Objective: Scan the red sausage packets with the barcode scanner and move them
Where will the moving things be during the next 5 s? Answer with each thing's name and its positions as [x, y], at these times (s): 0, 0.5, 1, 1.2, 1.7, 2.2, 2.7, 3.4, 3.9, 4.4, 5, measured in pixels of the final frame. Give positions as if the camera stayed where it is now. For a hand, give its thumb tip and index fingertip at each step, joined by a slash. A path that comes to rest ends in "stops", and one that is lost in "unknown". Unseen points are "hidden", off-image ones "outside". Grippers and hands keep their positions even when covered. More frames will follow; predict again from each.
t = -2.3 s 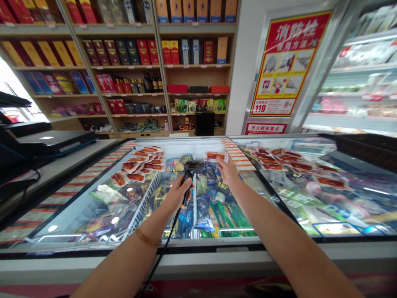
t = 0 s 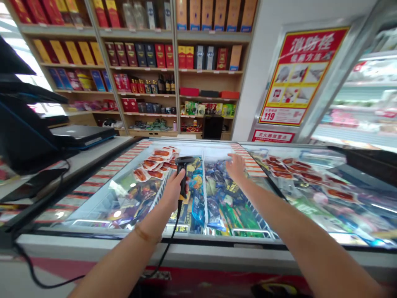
black handheld barcode scanner: [182, 170] [211, 172] [209, 172] [208, 173] [209, 174] [213, 175] [213, 175] [183, 167] [117, 177] [142, 171] [198, 170]
red sausage packet: hidden hidden [259, 161] [234, 168] [235, 172] [236, 163] [235, 163] [225, 160] [169, 147] hidden hidden
left hand: [187, 168]/[185, 175] [216, 174]/[212, 178] [213, 174]/[209, 178] [213, 175]/[209, 179] [213, 177]/[209, 181] [215, 181]/[213, 183] [216, 181]/[213, 183] [188, 165]/[187, 173] [120, 174]/[127, 183] [146, 170]/[150, 177] [203, 171]/[199, 175]
right hand: [228, 162]/[227, 155] [285, 166]/[286, 162] [257, 162]/[256, 162] [232, 168]/[231, 169] [237, 174]/[238, 169] [239, 167]/[239, 163] [238, 167]/[238, 163] [229, 163]/[227, 154] [171, 146]/[171, 146] [185, 147]/[183, 149] [273, 174]/[270, 168]

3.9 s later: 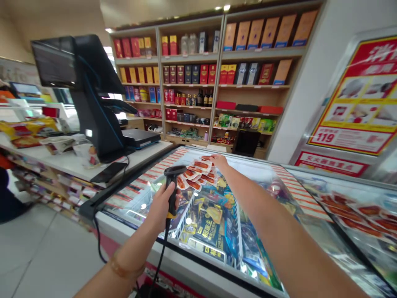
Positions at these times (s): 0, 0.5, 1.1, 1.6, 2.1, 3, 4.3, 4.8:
black handheld barcode scanner: [172, 183] [192, 181] [245, 191] [242, 193] [251, 199] [263, 202] [188, 170] [210, 175]
red sausage packet: hidden hidden hidden [337, 205] [287, 203] [285, 191] [218, 159] hidden
left hand: [176, 181]/[177, 190] [198, 182]/[196, 188] [252, 195]/[244, 196] [248, 196]/[242, 200] [257, 205]/[250, 208] [267, 209]/[262, 211] [193, 172]/[191, 176] [216, 176]/[212, 180]
right hand: [210, 157]/[209, 157] [224, 161]/[221, 162] [345, 218]/[338, 208] [333, 203]/[329, 206] [293, 206]/[293, 196] [290, 198]/[295, 196] [220, 158]/[220, 159] [236, 172]/[233, 170]

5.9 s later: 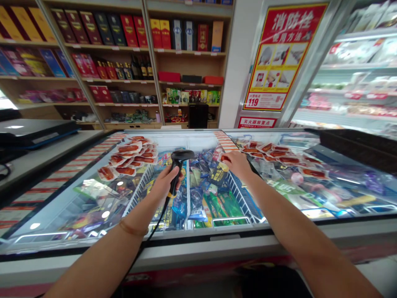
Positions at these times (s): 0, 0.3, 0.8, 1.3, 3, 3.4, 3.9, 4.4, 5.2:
black handheld barcode scanner: [177, 166] [182, 168] [187, 170] [185, 166] [94, 160] [179, 154] [182, 156] [181, 158] [188, 161]
red sausage packet: [225, 158] [217, 164] [214, 159] [213, 152] hidden hidden hidden hidden hidden
red sausage packet: hidden hidden hidden hidden hidden hidden [235, 147] [205, 155] [207, 157]
left hand: [181, 167]/[179, 173] [185, 171]/[183, 176] [189, 174]/[188, 178] [187, 173]/[186, 176] [100, 155]/[108, 164] [184, 152]/[186, 160] [186, 158]/[186, 164] [187, 158]/[185, 164] [192, 163]/[190, 169]
right hand: [224, 160]/[222, 158] [220, 166]/[218, 158] [224, 162]/[221, 160] [222, 155]/[220, 153] [172, 142]/[170, 143] [238, 151]/[234, 150] [233, 149]/[234, 150] [211, 155]/[212, 150] [208, 158]/[208, 152]

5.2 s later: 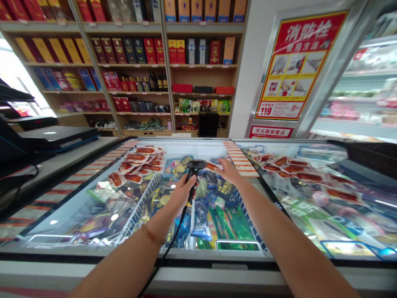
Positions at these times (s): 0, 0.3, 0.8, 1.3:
red sausage packet: [214, 167] [215, 167] [216, 159] [217, 160]
right hand: [215, 169]/[216, 162] [216, 168]/[216, 164] [221, 161]/[221, 157] [221, 161]/[222, 157]

